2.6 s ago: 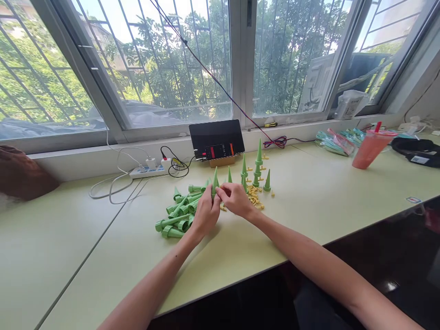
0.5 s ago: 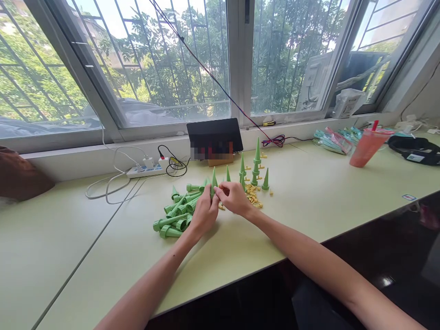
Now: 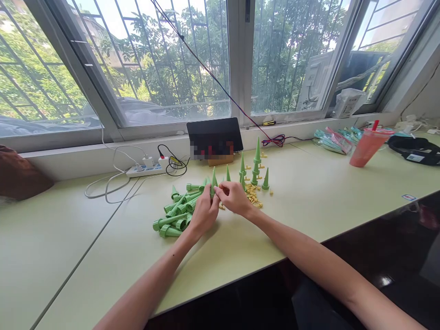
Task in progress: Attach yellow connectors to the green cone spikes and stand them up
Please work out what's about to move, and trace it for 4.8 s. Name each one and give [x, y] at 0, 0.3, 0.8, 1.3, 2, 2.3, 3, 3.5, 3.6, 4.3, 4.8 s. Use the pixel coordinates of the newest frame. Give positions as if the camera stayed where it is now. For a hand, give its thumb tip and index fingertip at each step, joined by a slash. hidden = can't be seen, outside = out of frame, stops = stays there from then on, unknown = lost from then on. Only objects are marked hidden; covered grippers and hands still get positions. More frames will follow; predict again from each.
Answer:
green cone spike: [214, 183] [214, 183] [214, 183] [214, 183] [214, 184] [214, 183] [214, 183] [213, 183] [213, 183] [208, 180] [203, 180]
left hand: [218, 193]/[219, 191] [218, 194]/[219, 191] [217, 194]/[218, 192] [217, 193]/[218, 192] [217, 195]/[218, 193] [217, 194]/[218, 192] [218, 194]/[218, 191] [218, 194]/[217, 191] [218, 193]/[217, 189] [217, 189]/[214, 184] [212, 187]/[209, 181]
right hand: [216, 188]/[224, 197] [216, 189]/[224, 198] [215, 188]/[224, 198] [215, 188]/[224, 197] [215, 189]/[224, 197] [215, 189]/[223, 197] [215, 189]/[223, 197] [214, 187]/[224, 196] [214, 186]/[223, 196] [218, 182]/[219, 190] [224, 177]/[225, 188]

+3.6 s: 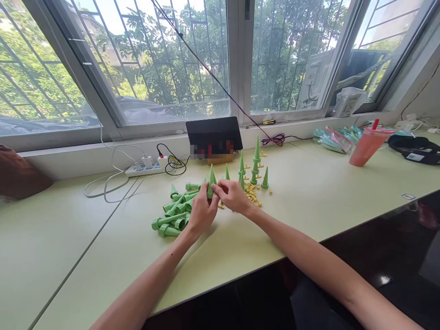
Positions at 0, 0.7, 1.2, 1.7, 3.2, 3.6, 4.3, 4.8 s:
green cone spike: [212, 182] [207, 180] [202, 179] [195, 178] [210, 194] [212, 204] hidden hidden
left hand: [217, 193]/[216, 188] [216, 189]/[213, 183] [211, 187]/[208, 180] [205, 186]/[202, 179] [218, 195]/[210, 183] [215, 200]/[214, 201] [212, 200]/[208, 198] [214, 197]/[206, 189]
right hand: [213, 186]/[222, 196] [217, 182]/[218, 190] [223, 176]/[224, 188] [209, 213]/[209, 213] [221, 189]/[220, 191] [221, 184]/[222, 187] [219, 185]/[220, 186] [218, 185]/[218, 187]

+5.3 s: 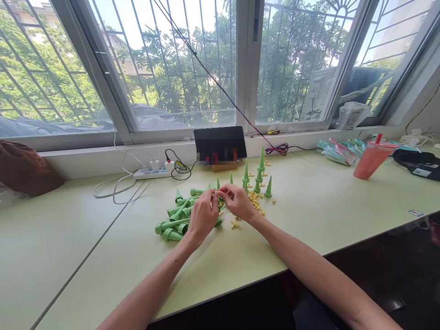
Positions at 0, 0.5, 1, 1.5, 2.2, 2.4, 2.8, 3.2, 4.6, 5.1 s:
green cone spike: [219, 221] [219, 221] [219, 221] [219, 221] [219, 221] [219, 221] [219, 221] [221, 218] hidden [219, 209]
left hand: [217, 194]/[219, 199] [216, 194]/[217, 201] [214, 193]/[213, 203] [215, 193]/[214, 203] [216, 201]/[215, 208] [217, 204]/[216, 209] [220, 204]/[218, 209] [222, 205]/[219, 204] [214, 201]/[222, 200] [213, 199]/[218, 204]

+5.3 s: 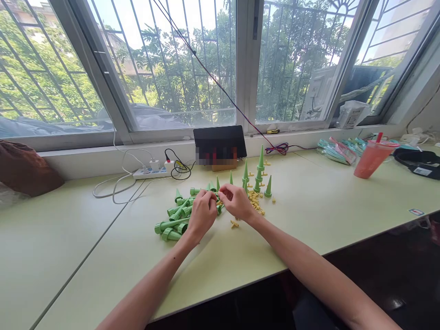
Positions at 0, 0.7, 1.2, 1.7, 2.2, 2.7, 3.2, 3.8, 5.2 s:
right hand: [220, 194]/[220, 197] [220, 197]/[220, 202] [220, 199]/[220, 205] [221, 199]/[219, 204] [221, 200]/[218, 205] [221, 201]/[218, 206] [220, 202]/[219, 207] stops

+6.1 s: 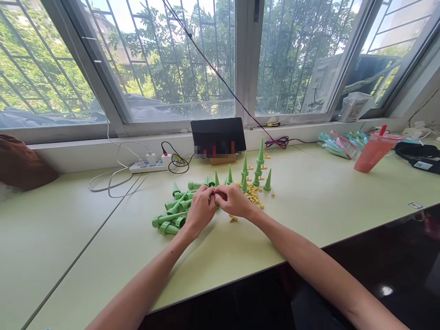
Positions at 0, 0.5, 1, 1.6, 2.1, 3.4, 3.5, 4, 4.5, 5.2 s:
left hand: [213, 194]/[217, 201] [213, 195]/[217, 201] [213, 195]/[217, 201] [212, 194]/[216, 201] [211, 192]/[217, 197] [211, 190]/[217, 191] stops
right hand: [218, 197]/[219, 202] [218, 197]/[219, 202] [218, 197]/[221, 202] [217, 195]/[218, 201] [217, 194]/[215, 198] stops

